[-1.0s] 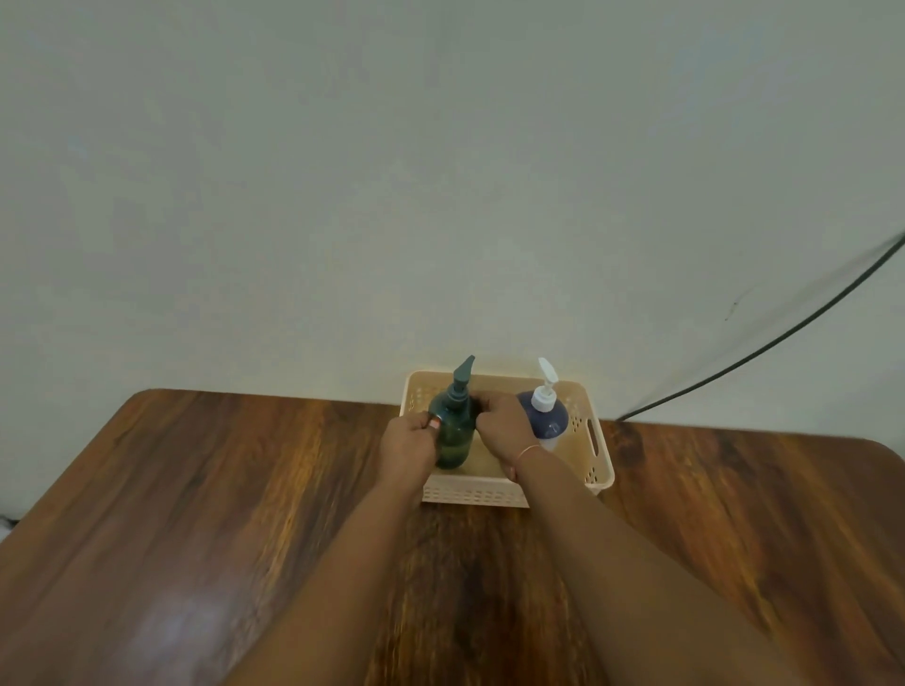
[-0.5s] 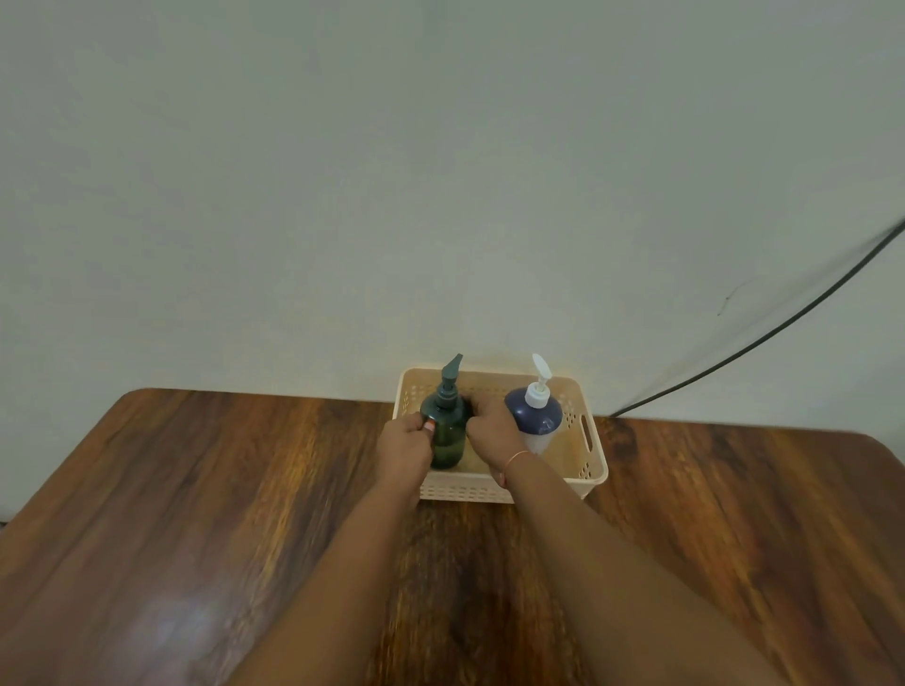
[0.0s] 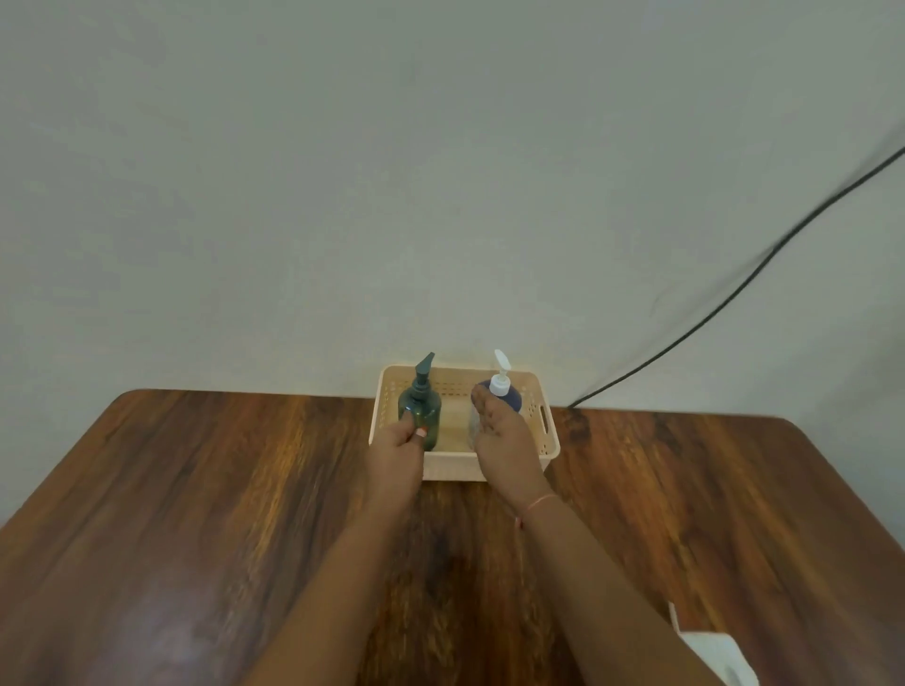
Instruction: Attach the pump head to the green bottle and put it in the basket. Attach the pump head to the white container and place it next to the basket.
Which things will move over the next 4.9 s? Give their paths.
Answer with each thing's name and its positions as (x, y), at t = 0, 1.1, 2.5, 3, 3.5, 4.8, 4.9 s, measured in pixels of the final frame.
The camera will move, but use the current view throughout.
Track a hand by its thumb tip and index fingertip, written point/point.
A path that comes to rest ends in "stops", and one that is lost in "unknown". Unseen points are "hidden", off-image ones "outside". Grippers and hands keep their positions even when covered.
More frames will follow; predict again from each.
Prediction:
white square container: (720, 661) outside outside outside outside outside outside
white pump head: (674, 620) outside (726, 662) (726, 649) (726, 637) stops
left hand: (418, 432)/(432, 432) outside/(652, 612) outside/(664, 609) outside/(670, 610) outside/(668, 615) outside/(681, 618) outside/(684, 620)
right hand: (481, 430)/(475, 389) outside outside outside/(728, 669) (821, 635)/(781, 594) outside/(740, 629) outside/(731, 649)

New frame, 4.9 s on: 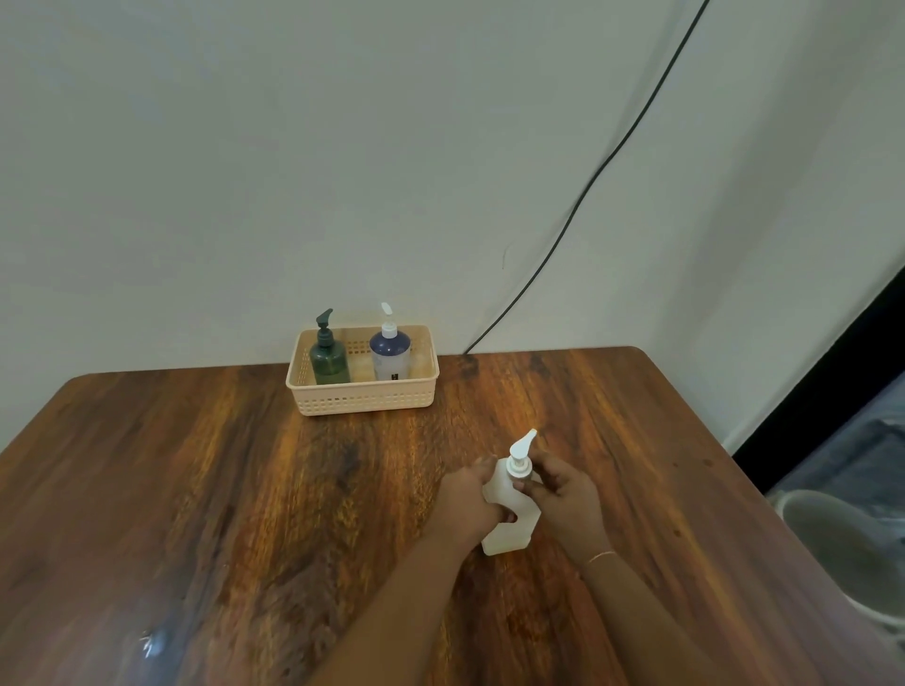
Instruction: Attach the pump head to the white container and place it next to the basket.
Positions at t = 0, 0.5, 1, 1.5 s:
white square container: (512, 509) (514, 503) (498, 428) (474, 357)
white pump head: (520, 455) (523, 457) (503, 384) (477, 319)
left hand: (516, 512)/(497, 452) (521, 519)/(476, 450) (500, 453)/(489, 427) (460, 375)/(469, 353)
right hand: (518, 482)/(517, 457) (517, 509)/(527, 497) (509, 443)/(503, 426) (489, 367)/(480, 361)

